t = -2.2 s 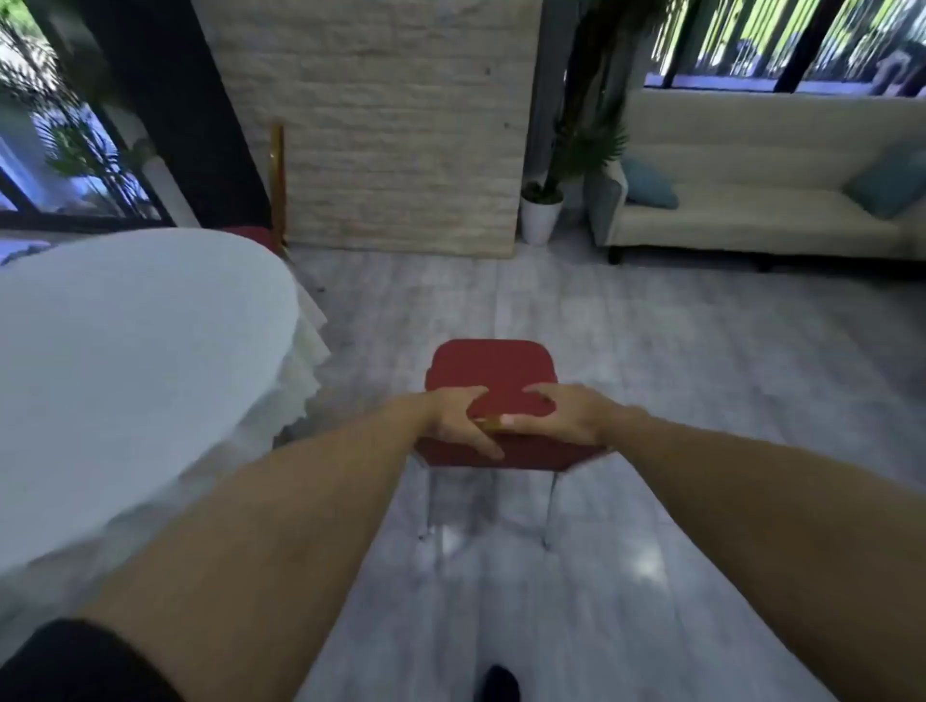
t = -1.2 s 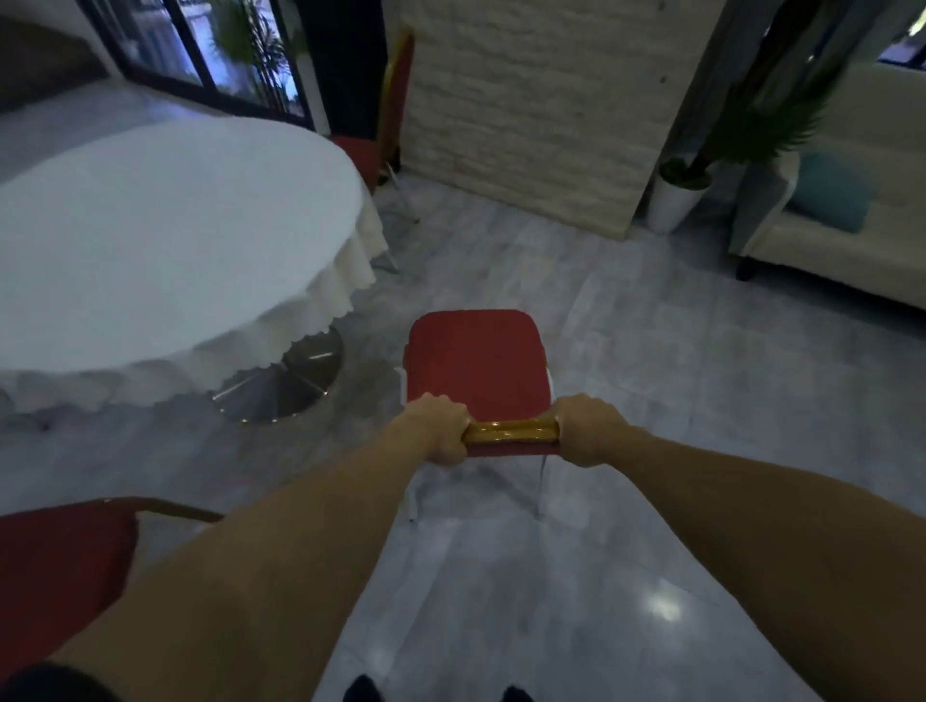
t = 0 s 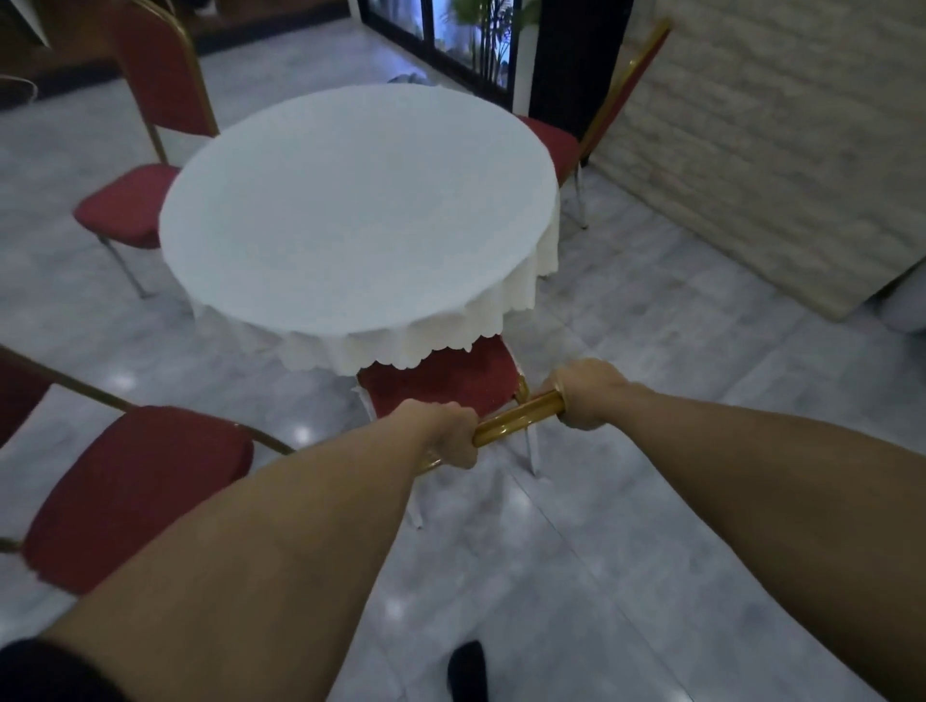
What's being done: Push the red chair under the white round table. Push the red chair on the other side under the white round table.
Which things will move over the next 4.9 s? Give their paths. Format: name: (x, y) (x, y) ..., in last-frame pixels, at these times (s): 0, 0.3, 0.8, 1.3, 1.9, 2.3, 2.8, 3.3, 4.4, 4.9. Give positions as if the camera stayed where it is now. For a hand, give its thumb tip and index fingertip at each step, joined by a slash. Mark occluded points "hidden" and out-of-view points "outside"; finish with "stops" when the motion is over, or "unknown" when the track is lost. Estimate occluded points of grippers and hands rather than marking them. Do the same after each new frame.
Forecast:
red chair with gold frame: (451, 394) (451, 390) (492, 384) stops
red chair with gold frame: (576, 139) (576, 139) (576, 139) (576, 139) (576, 139) (576, 139) (576, 139) (558, 125) (552, 172) (554, 198)
left hand: (463, 455)/(464, 443) (466, 446)/(469, 431) (588, 287)/(550, 289) (704, 138)/(662, 125) (749, 37)/(702, 42) (779, 4)/(720, 21) outside/(678, 5) (675, 29)/(630, 28) (683, 57)/(682, 56) (688, 62)/(678, 66)
right hand: (567, 404)/(553, 419) (566, 395)/(529, 404) (587, 303)/(590, 277) (720, 141)/(721, 118) (762, 37)/(767, 12) (782, 4)/outside outside (686, 30)/(649, 8) (661, 29)/(662, 43) (650, 37)/(653, 48)

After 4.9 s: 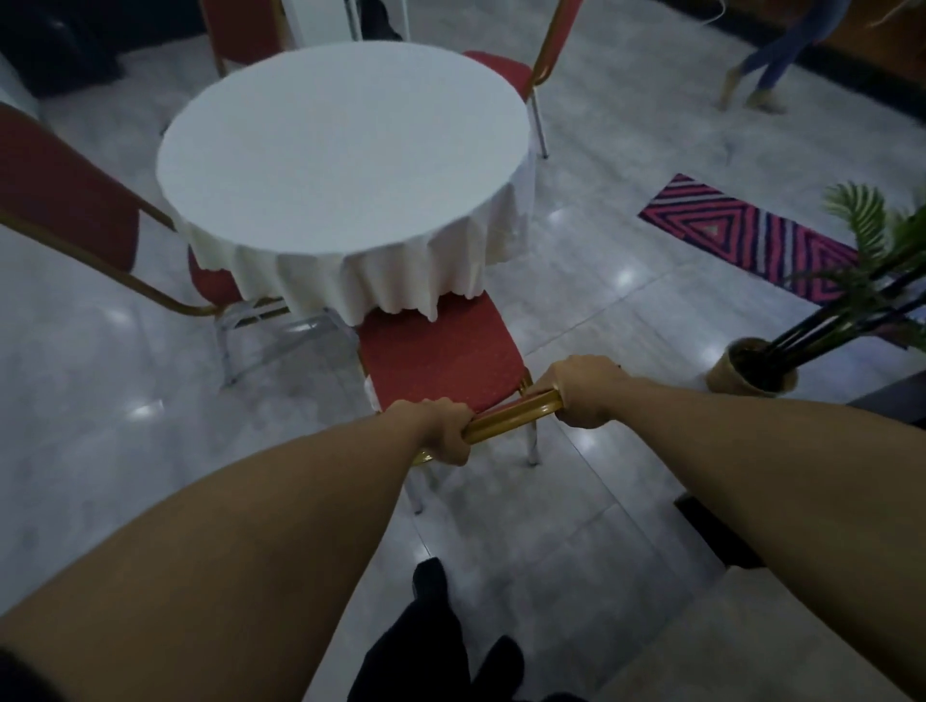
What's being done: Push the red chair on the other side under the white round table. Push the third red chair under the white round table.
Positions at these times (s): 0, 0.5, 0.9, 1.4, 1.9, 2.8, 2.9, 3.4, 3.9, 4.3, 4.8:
red chair with gold frame: (449, 373) (437, 331) (440, 331) (477, 332) stops
red chair with gold frame: (521, 67) (521, 67) (521, 67) (521, 67) (521, 67) (521, 67) (521, 67) (521, 67) (521, 67) (521, 67) (520, 37)
left hand: (460, 457)/(463, 442) (423, 344)/(429, 341) (430, 342)/(439, 327) (508, 190)/(484, 180) (624, 61)/(593, 54) outside outside outside outside outside outside
right hand: (564, 400)/(541, 412) (512, 303)/(492, 314) (512, 301)/(493, 302) (542, 173)/(554, 163) (655, 35)/(663, 33) outside outside outside outside outside outside

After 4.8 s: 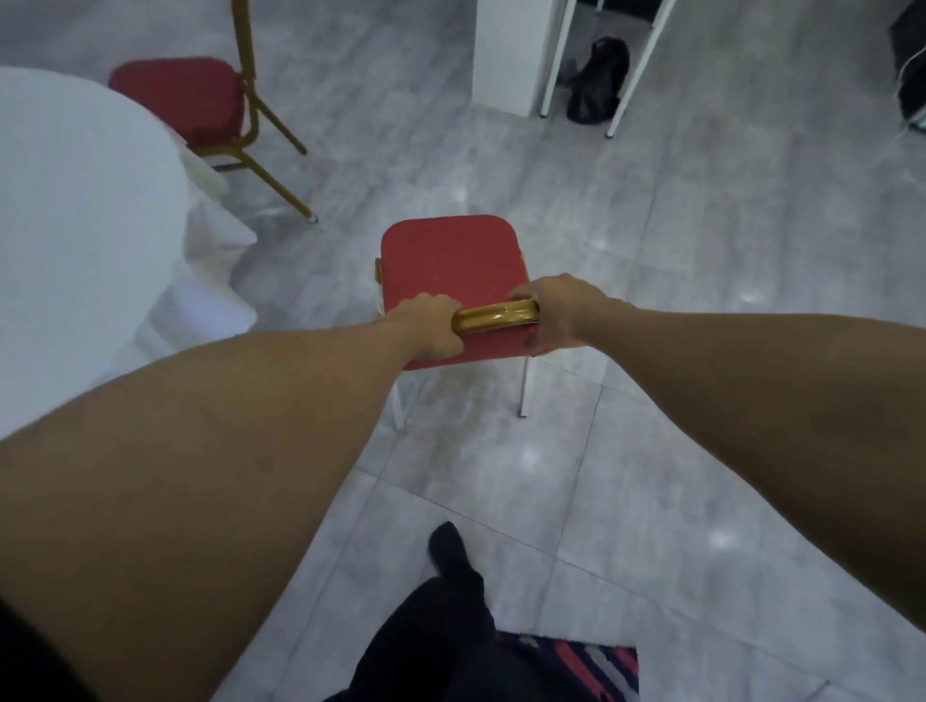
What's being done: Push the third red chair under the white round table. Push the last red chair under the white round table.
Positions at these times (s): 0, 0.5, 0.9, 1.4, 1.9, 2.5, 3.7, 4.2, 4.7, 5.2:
red chair with gold frame: (457, 290) (443, 284) (397, 328) (345, 378) (287, 367) (258, 364) (276, 285) stops
red chair with gold frame and gold legs: (200, 98) (200, 98) (200, 98) (200, 98) (200, 98) (200, 98) (200, 98) (200, 98) (200, 98) (195, 23)
left hand: (462, 349)/(456, 337) (458, 337)/(458, 336) (504, 368)/(495, 369) (485, 391)/(474, 391) (345, 364)/(346, 367) (277, 356)/(284, 352) outside outside outside outside
right hand: (522, 351)/(506, 313) (532, 316)/(532, 317) (546, 317)/(534, 310) (503, 308)/(478, 318) (374, 279)/(359, 291) (308, 269)/(293, 284) outside outside outside outside

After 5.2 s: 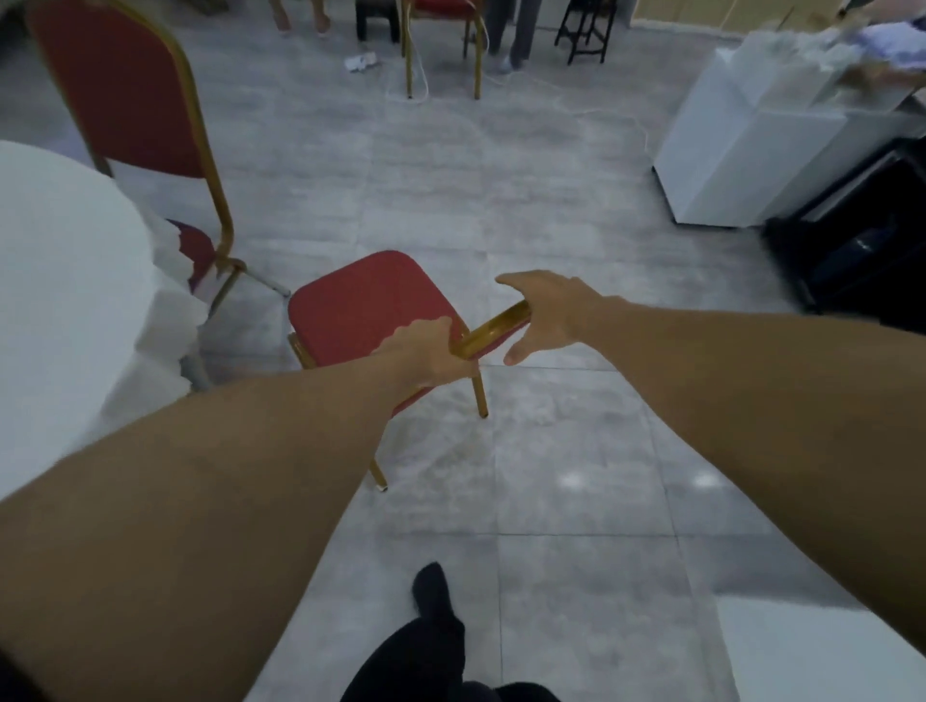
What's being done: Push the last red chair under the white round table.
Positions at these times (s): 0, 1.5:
red chair with gold frame and gold legs: (405, 326) (314, 419)
left hand: (478, 367)/(448, 334) (472, 412)/(447, 403)
right hand: (502, 365)/(500, 276) (464, 329)/(449, 353)

